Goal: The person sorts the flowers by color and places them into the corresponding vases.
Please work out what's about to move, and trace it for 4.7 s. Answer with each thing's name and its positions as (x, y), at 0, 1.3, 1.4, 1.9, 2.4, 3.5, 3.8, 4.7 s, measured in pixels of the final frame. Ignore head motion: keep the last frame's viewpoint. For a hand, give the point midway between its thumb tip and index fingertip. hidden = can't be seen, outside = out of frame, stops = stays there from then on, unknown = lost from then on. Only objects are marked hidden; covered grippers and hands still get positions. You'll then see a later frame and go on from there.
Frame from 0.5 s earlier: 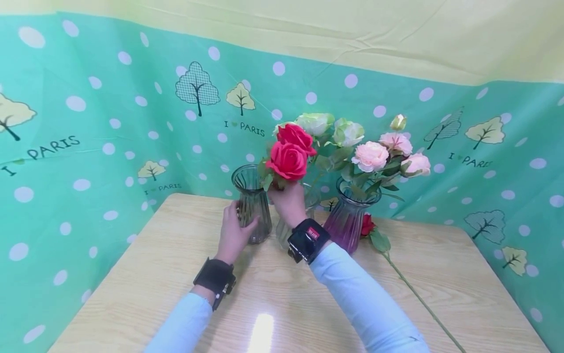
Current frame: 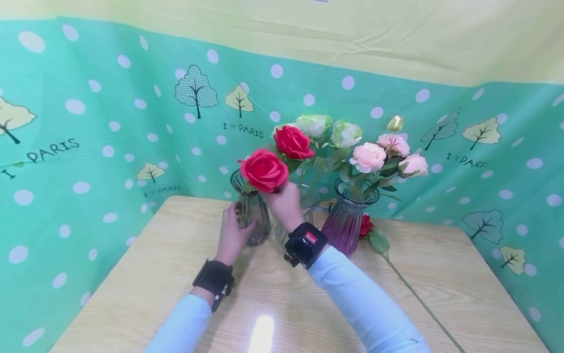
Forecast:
red rose with long stem: (366, 226) (366, 226) (366, 226) (366, 226) (366, 226) (381, 216) (417, 202) (488, 214)
right hand: (255, 180) (365, 221) (377, 226) (395, 246) (391, 263) (392, 258) (404, 241) (418, 216)

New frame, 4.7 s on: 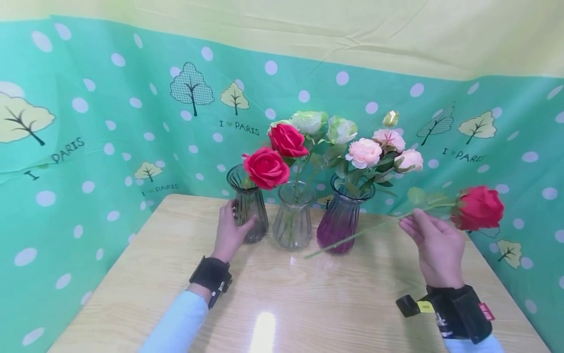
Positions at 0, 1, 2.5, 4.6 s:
red rose with long stem: (478, 209) (456, 190) (350, 180) hidden
right hand: (412, 211) (372, 170) (293, 169) unknown

